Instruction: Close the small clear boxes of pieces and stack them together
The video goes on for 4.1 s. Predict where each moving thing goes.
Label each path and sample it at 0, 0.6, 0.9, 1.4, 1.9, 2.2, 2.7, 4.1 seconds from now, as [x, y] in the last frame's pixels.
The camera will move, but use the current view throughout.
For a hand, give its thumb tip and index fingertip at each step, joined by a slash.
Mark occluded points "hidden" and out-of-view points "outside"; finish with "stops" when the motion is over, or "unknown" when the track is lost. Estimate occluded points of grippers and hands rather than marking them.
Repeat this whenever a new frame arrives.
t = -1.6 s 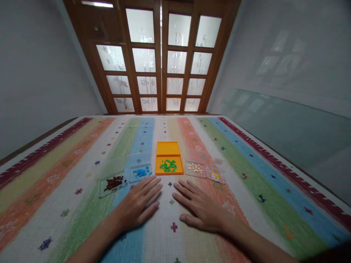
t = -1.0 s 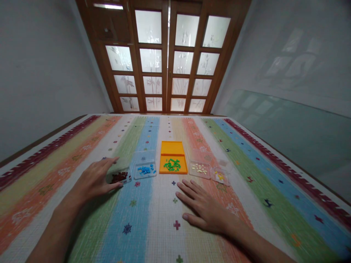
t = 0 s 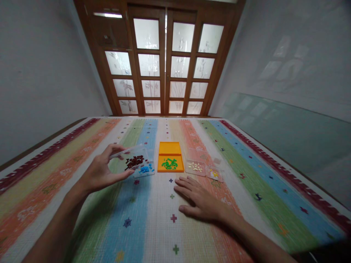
clear box of dark brown pieces: [133, 160] [177, 162] [181, 167] [182, 170] [183, 172] [185, 176] [188, 178] [172, 188]
left hand: [132, 170]/[126, 152] [174, 173]/[174, 151] [178, 176]/[176, 153] [175, 183]/[171, 157] [174, 180]/[172, 164] [176, 183]/[174, 167] [177, 183]/[175, 168] [142, 176]/[132, 143]
right hand: [181, 212]/[173, 190] [193, 180]/[188, 149] [193, 179]/[192, 151] [195, 179]/[189, 156] [186, 185]/[189, 156] [185, 188]/[186, 165] [188, 189]/[187, 170] [177, 203]/[173, 184]

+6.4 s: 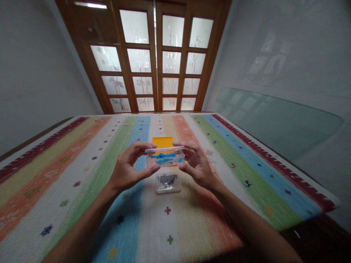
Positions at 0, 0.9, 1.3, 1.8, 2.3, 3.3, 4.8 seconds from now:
clear box of blue pieces: [165, 157] [166, 159] [168, 160] [168, 177] [168, 178] [169, 183] [169, 183]
clear box of cream pieces: [188, 159] [188, 159] [188, 159] [188, 159] [188, 159] [186, 156] [169, 159]
left hand: [158, 166]/[153, 150] [159, 167]/[154, 156] [160, 170]/[156, 159] [162, 190]/[164, 171] [162, 191]/[165, 170] [172, 178]/[163, 143] [164, 169]/[157, 153]
right hand: [180, 168]/[181, 147] [181, 168]/[176, 154] [180, 169]/[175, 153] [181, 189]/[171, 169] [181, 172]/[178, 154] [190, 140]/[187, 141] [178, 172]/[179, 151]

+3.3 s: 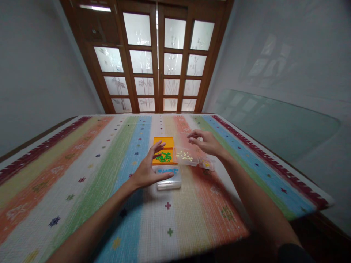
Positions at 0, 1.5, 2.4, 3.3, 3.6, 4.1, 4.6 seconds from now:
clear box of cream pieces: [186, 155] [171, 156] [170, 158] [170, 159] [169, 161] [169, 172] [170, 172]
left hand: [172, 174]/[164, 142] [165, 165]/[158, 150] [164, 163]/[160, 154] [165, 165]/[160, 157] [163, 171]/[160, 159] [163, 183]/[166, 163] [163, 183]/[166, 164]
right hand: [190, 140]/[187, 140] [179, 168]/[180, 148] [174, 167]/[174, 152] [174, 167]/[171, 158] [176, 172]/[172, 156] [178, 183]/[171, 165] [178, 185]/[169, 167]

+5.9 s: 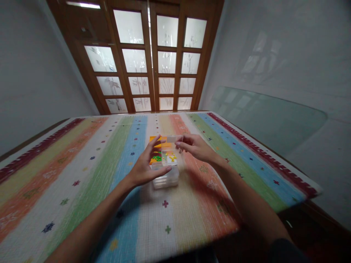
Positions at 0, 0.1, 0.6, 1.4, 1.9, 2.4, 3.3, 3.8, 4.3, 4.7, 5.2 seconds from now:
clear box of dark brown pieces: [166, 186] [166, 186] [166, 186] [166, 186] [166, 186] [166, 186] [165, 184] [166, 185] [174, 181] [184, 173] [189, 164]
clear box of blue pieces: [166, 180] [166, 180] [166, 180] [166, 180] [166, 180] [166, 180] [165, 180] [166, 180] [174, 176] [184, 168] [190, 160]
clear box of cream pieces: [166, 175] [166, 175] [166, 175] [166, 175] [166, 175] [166, 175] [165, 173] [165, 173] [173, 169] [184, 162] [189, 155]
small clear box of yellow and white pieces: [170, 156] [166, 155] [162, 149] [162, 153] [162, 154] [163, 157] [164, 166] [165, 167] [173, 163] [184, 157] [189, 151]
orange box of green pieces: [159, 149] [159, 149] [159, 149] [159, 149] [159, 149] [159, 149] [159, 149] [159, 149] [160, 149] [157, 152] [152, 158]
left hand: [170, 169]/[161, 136] [168, 166]/[161, 135] [162, 159]/[153, 142] [161, 157]/[154, 149] [160, 157]/[154, 151] [162, 165]/[158, 152] [160, 172]/[158, 156] [153, 165]/[144, 139] [154, 163]/[146, 140] [150, 167]/[145, 143] [145, 175]/[139, 148]
right hand: [175, 143]/[176, 147] [171, 142]/[172, 146] [169, 162]/[167, 137] [167, 161]/[166, 147] [166, 160]/[166, 150] [168, 165]/[168, 151] [173, 186]/[168, 154] [171, 191]/[169, 157] [177, 186]/[177, 159] [187, 177]/[188, 153] [191, 170]/[193, 147]

